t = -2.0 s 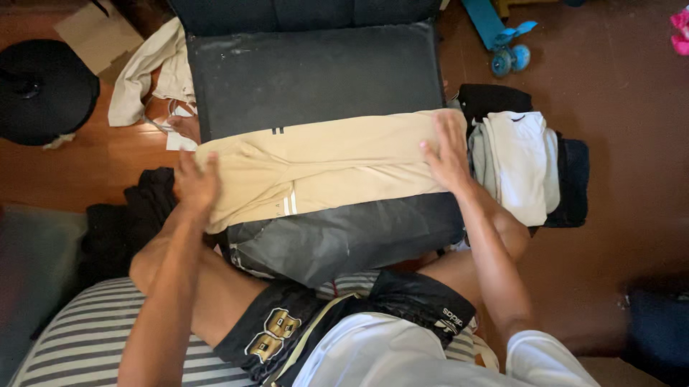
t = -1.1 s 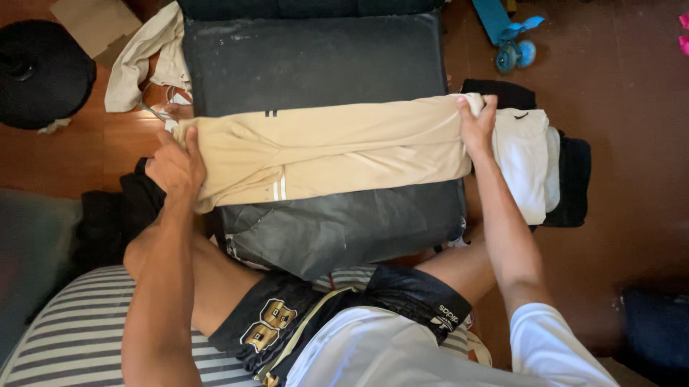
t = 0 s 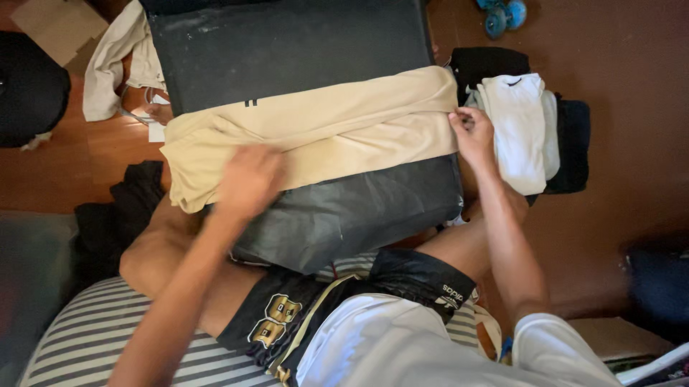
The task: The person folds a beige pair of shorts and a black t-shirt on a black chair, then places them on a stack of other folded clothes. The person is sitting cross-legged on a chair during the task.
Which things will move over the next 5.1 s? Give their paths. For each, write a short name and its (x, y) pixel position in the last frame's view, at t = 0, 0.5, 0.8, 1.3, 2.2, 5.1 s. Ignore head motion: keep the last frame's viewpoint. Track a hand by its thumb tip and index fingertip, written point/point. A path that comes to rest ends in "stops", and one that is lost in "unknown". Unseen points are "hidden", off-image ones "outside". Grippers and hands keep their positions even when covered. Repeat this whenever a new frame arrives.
beige garment with stripes: (312, 135) (316, 139) (321, 137) (316, 142) (311, 136) (299, 100)
left hand: (281, 170)/(279, 159) (430, 120)/(433, 115) (426, 136)/(432, 125) (360, 151)/(363, 141) (251, 117)/(225, 105) (153, 52)/(132, 35)
right hand: (451, 116)/(455, 111) (466, 120)/(473, 110) (467, 119)/(473, 105) (472, 118)/(469, 112) (441, 77)/(451, 74) unknown

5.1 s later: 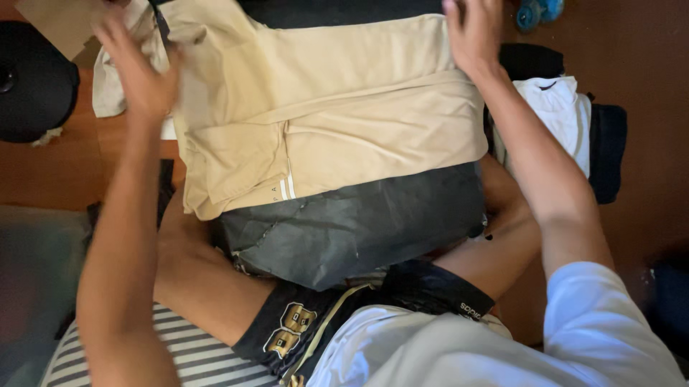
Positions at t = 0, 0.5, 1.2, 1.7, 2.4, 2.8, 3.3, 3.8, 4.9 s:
beige garment with stripes: (323, 105) (315, 118) (324, 115) (325, 122) (319, 116) (319, 118) (326, 122) (331, 127) (341, 129)
left hand: (173, 56)/(152, 39) (242, 196)/(236, 168) (234, 186)/(228, 176) (196, 102)/(189, 93) (182, 61)/(173, 49) (200, 49)/(193, 38) (216, 113)/(214, 90) (191, 102)/(191, 83) (201, 44)/(196, 41)

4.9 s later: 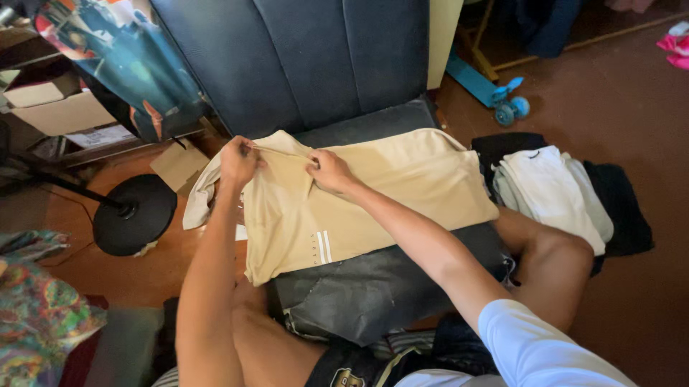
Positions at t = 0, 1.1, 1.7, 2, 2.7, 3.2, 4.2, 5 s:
beige garment with stripes: (361, 198) (357, 204) (359, 204) (346, 203) (351, 202) (357, 196) stops
left hand: (257, 151)/(254, 150) (247, 244)/(250, 237) (256, 183)/(249, 177) (256, 163)/(237, 164) (233, 142)/(225, 140) (272, 184)/(266, 175) (298, 207)/(289, 203) (257, 176)/(245, 175)
right hand: (307, 167)/(311, 161) (301, 236)/(303, 228) (395, 162)/(389, 151) (431, 132)/(428, 123) (456, 131)/(454, 127) (449, 154)/(450, 149) (444, 160)/(449, 156) (449, 145)/(445, 132)

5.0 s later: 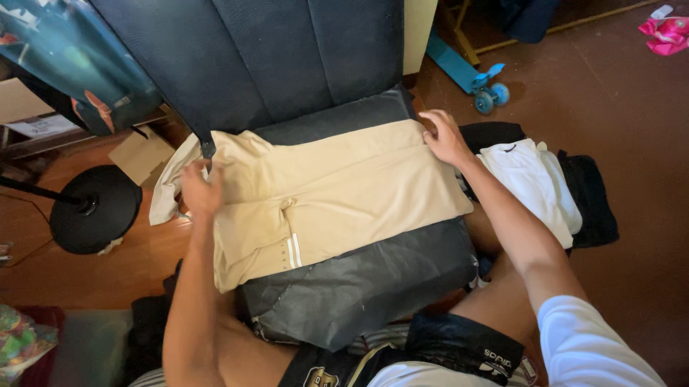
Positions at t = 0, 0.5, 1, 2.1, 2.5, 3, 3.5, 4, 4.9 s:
beige garment with stripes: (334, 198) (327, 198) (325, 213) (339, 212) (337, 211) stops
left hand: (225, 168)/(212, 167) (198, 155)/(203, 156) (196, 224)/(199, 204) (216, 249)/(219, 250) (227, 269)/(223, 268) (229, 254)/(224, 261) (233, 263)/(222, 260) (257, 248)/(245, 220) (279, 232)/(274, 202)
right hand: (426, 134)/(422, 120) (427, 123)/(428, 117) (456, 156)/(455, 151) (272, 226)/(278, 213) (282, 243)/(288, 227) (286, 241)/(292, 225) (284, 253)/(289, 240) (386, 187)/(396, 159) (421, 171)/(433, 149)

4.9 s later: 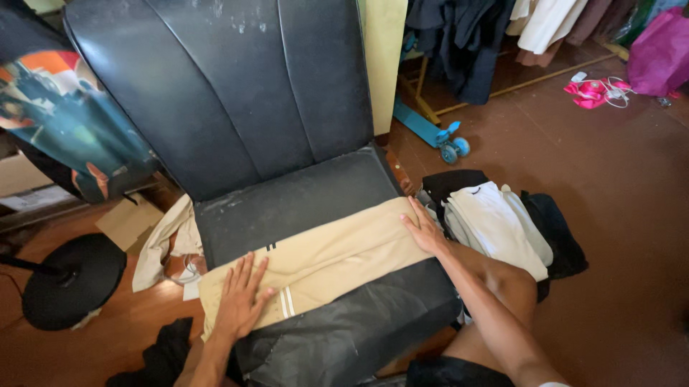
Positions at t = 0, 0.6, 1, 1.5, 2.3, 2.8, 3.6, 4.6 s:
beige garment with stripes: (319, 260) (319, 260) (319, 260) (319, 260) (319, 260) (319, 260) (321, 266) (338, 264)
left hand: (270, 288)/(264, 258) (230, 281)/(212, 255) (289, 286)/(276, 255) (298, 274)/(281, 245) (299, 280)/(279, 247) (265, 298)/(244, 270) (211, 306)/(215, 307) (295, 283)/(292, 265)
right hand: (402, 217)/(411, 196) (410, 206)/(420, 190) (354, 241)/(355, 214) (370, 231)/(372, 201) (366, 236)/(371, 209) (394, 229)/(398, 205) (423, 221)/(420, 223) (393, 224)/(392, 192)

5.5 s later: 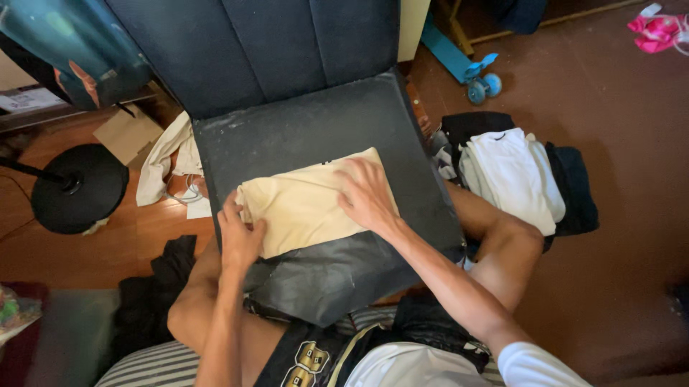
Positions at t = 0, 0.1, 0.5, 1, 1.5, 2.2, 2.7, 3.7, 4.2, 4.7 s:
beige garment with stripes: (317, 202) (315, 203) (316, 205) (313, 210) (313, 210) (320, 196) (314, 200) (354, 196) (533, 205) (557, 188)
left hand: (262, 220)/(233, 195) (264, 223)/(237, 206) (259, 234)/(252, 236) (255, 242)/(245, 236) (303, 215)/(288, 181) (314, 215)/(303, 181) (315, 206)/(306, 188) (304, 204)/(309, 191) (462, 216)/(464, 209) (530, 235)/(529, 225)
right hand: (337, 197)/(333, 175) (318, 193)/(305, 180) (253, 189)/(249, 190) (245, 188)/(236, 178) (351, 193)/(352, 168) (374, 171)/(393, 166) (343, 175)/(353, 164) (468, 181)/(420, 158) (595, 189)/(575, 177) (569, 146)/(565, 138)

